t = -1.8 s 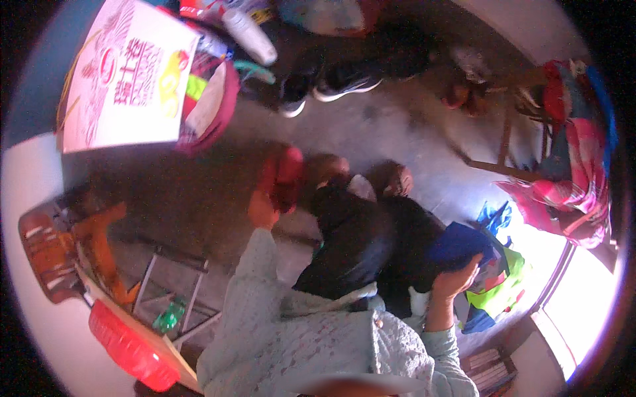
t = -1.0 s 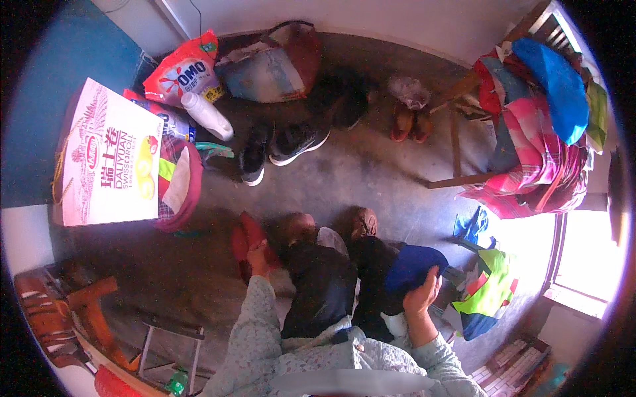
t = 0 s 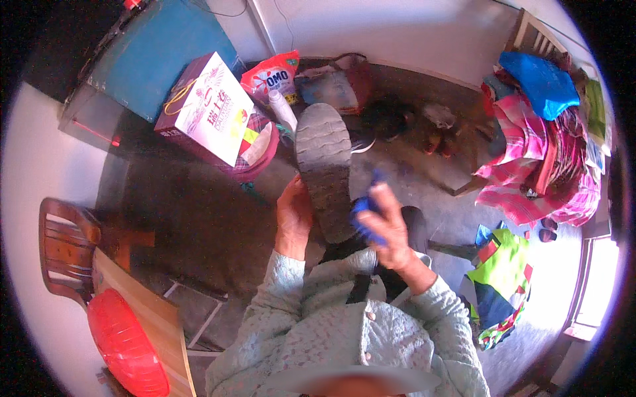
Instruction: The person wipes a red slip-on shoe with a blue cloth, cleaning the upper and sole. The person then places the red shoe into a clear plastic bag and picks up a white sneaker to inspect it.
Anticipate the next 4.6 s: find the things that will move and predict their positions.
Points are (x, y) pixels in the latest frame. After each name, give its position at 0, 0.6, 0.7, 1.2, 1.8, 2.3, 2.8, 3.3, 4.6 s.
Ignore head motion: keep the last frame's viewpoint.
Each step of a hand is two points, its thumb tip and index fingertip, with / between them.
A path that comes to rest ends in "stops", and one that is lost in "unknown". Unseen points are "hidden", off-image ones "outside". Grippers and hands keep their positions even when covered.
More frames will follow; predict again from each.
red slip-on shoe: (325, 171) (364, 222) (358, 223) (358, 207) (358, 228) (356, 206) (349, 222) (330, 181) (350, 178)
blue cloth: (368, 216) (375, 193) (355, 195) (326, 254) (367, 161) (321, 254) (327, 173) (321, 256) (429, 337)
left hand: (297, 182)/(311, 169) (336, 212)/(352, 196) (327, 210)/(345, 195) (320, 217)/(343, 196) (327, 226)/(345, 202) (317, 219)/(334, 194) (313, 210)/(330, 187) (299, 188)/(319, 171) (320, 178)/(333, 164)
right hand: (370, 244)/(361, 213) (383, 180)/(371, 151) (366, 212)/(350, 186) (353, 269)/(336, 258) (382, 200)/(367, 191) (347, 275)/(332, 275) (347, 211)/(328, 205) (337, 279)/(327, 272) (434, 327)/(435, 325)

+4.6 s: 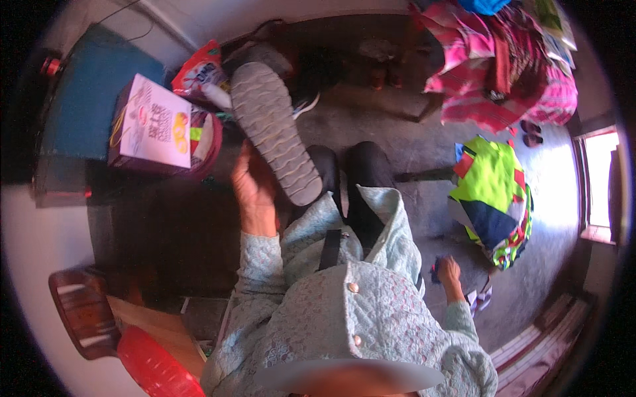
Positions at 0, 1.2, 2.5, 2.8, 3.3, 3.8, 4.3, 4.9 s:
red slip-on shoe: (274, 134) (324, 133) (246, 165) (242, 165) (311, 182) (318, 188) (312, 182) (269, 165)
left hand: (243, 146)/(255, 128) (294, 177)/(274, 161) (251, 179)/(230, 163) (245, 179)/(226, 166) (330, 205)/(299, 168) (272, 189)/(322, 194) (273, 198)/(314, 193) (269, 213)/(278, 172)
right hand: (438, 259)/(439, 256) (361, 157)/(326, 161) (347, 151)/(309, 183) (348, 155)/(307, 174) (368, 150)/(332, 147) (363, 146)/(332, 144) (363, 142)/(325, 141) (357, 142)/(322, 143)

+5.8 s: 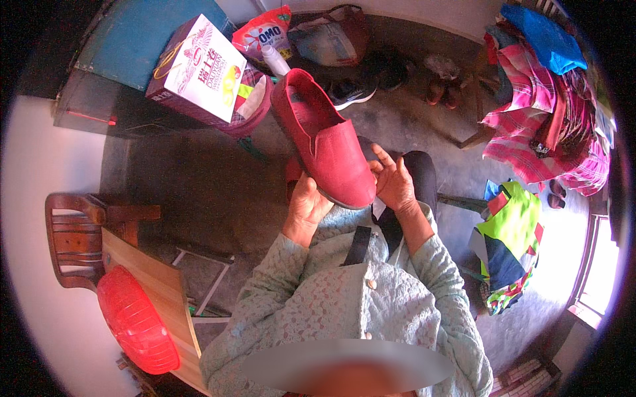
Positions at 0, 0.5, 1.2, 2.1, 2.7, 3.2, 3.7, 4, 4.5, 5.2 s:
red slip-on shoe: (324, 141) (358, 150) (379, 177) (429, 109) (418, 118) (400, 99) (410, 87) (415, 96) (410, 99) (409, 110)
red slip-on shoe: (293, 174) (293, 174) (293, 174) (298, 183) (299, 192) (288, 164) (306, 104) (327, 102) (351, 114) (365, 143)
left hand: (308, 182)/(331, 149) (315, 155)/(362, 158) (335, 170)/(362, 172) (296, 208)/(295, 207) (303, 219)/(301, 214) (296, 181)/(290, 171) (295, 144)/(279, 132) (324, 152)/(314, 149) (355, 160)/(357, 157) (370, 166)/(371, 163)
right hand: (404, 156)/(375, 145) (405, 155)/(375, 146) (424, 152)/(438, 113) (427, 118)/(420, 110) (419, 126)/(415, 122) (412, 122)/(398, 117) (419, 119)/(404, 106) (423, 128)/(401, 113) (419, 136)/(407, 123) (422, 144)/(412, 133)

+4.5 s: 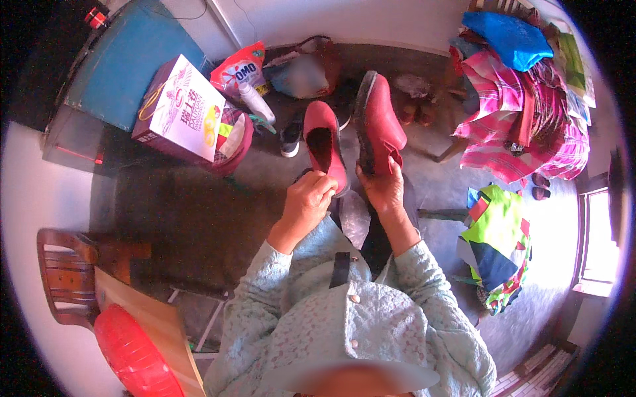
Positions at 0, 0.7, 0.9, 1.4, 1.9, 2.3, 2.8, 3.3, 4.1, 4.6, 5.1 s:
red slip-on shoe: (379, 125) (379, 135) (371, 141) (366, 142) (346, 149) (318, 163) (319, 153) (374, 147) (362, 179) (365, 176) (393, 136)
red slip-on shoe: (325, 146) (343, 171) (342, 177) (346, 187) (351, 196) (351, 196) (351, 196) (351, 196) (351, 196) (359, 203) (388, 158)
left hand: (331, 190)/(333, 187) (349, 193)/(349, 190) (348, 194)/(349, 191) (340, 189)/(339, 188) (343, 182)/(334, 160) (322, 175)/(319, 164) (316, 163)/(322, 159) (318, 130)/(315, 128) (307, 128)/(306, 123) (316, 129)/(315, 124) (338, 144)/(329, 138)
right hand: (391, 159)/(379, 148) (395, 166)/(384, 156) (390, 169)/(380, 162) (386, 169)/(377, 164) (369, 176)/(360, 170) (346, 189)/(366, 161) (343, 195)/(345, 187) (372, 168)/(378, 160) (357, 203)/(366, 191) (365, 196)/(369, 198) (396, 143)/(387, 143)

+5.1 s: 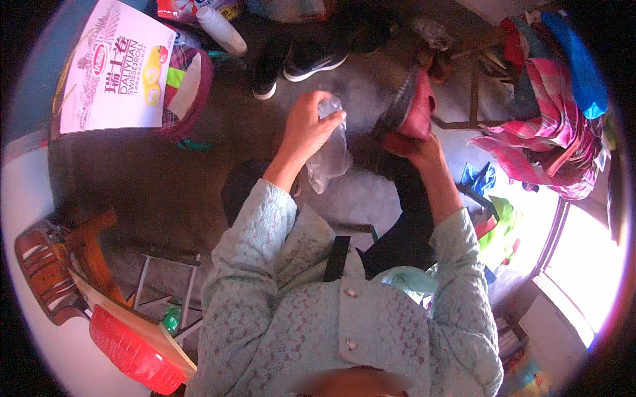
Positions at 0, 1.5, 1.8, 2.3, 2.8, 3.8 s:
red slip-on shoe: (413, 107) (423, 120) (418, 122) (417, 120) (431, 99) (370, 112)
red slip-on shoe: (396, 124) (391, 136) (382, 137) (381, 135) (376, 100) (353, 142)
clear plastic bag: (329, 154) (322, 117) (323, 119) (329, 110) (341, 127) (360, 77)
left hand: (342, 114)/(329, 100) (338, 159)/(334, 150) (348, 170)/(346, 162) (338, 134)/(334, 134) (327, 93)/(329, 79) (348, 90)/(358, 61)
right hand: (416, 119)/(402, 112) (420, 136)/(414, 129) (412, 140)/(408, 132) (417, 132)/(408, 122) (439, 130)/(427, 103) (378, 118)/(366, 114)

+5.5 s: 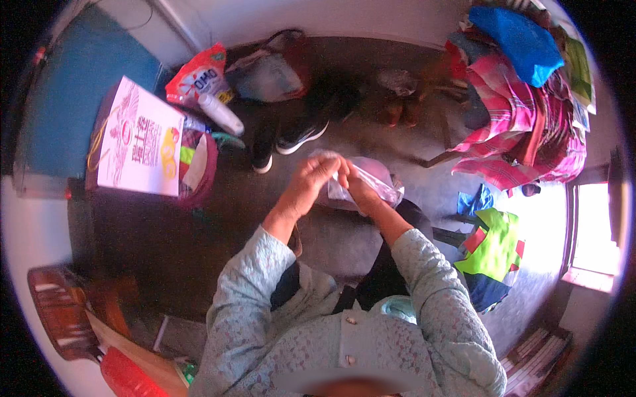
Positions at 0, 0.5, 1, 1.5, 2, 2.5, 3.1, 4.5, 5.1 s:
red slip-on shoe: (370, 175) (318, 173) (320, 171) (321, 166) (333, 172) (337, 187) (333, 199) (343, 209) (336, 208)
red slip-on shoe: (343, 193) (301, 194) (311, 187) (313, 184) (332, 157) (337, 172) (335, 185) (344, 193) (334, 193)
clear plastic bag: (362, 184) (316, 176) (315, 176) (326, 169) (335, 168) (337, 183) (330, 193) (329, 197) (323, 200)
left hand: (338, 161)/(346, 182) (293, 147)/(305, 159) (274, 140)/(289, 148) (289, 142)/(296, 151) (301, 153)/(304, 157) (320, 177)/(315, 177) (304, 191)/(298, 188) (328, 193)/(327, 191) (317, 194)/(314, 193)
right hand: (339, 176)/(333, 174) (352, 181)/(360, 158) (359, 188)/(363, 191) (378, 151)/(372, 150) (373, 156)/(375, 161) (361, 175)/(363, 173) (355, 194)/(360, 190) (359, 212)/(365, 204) (365, 203)/(369, 195)

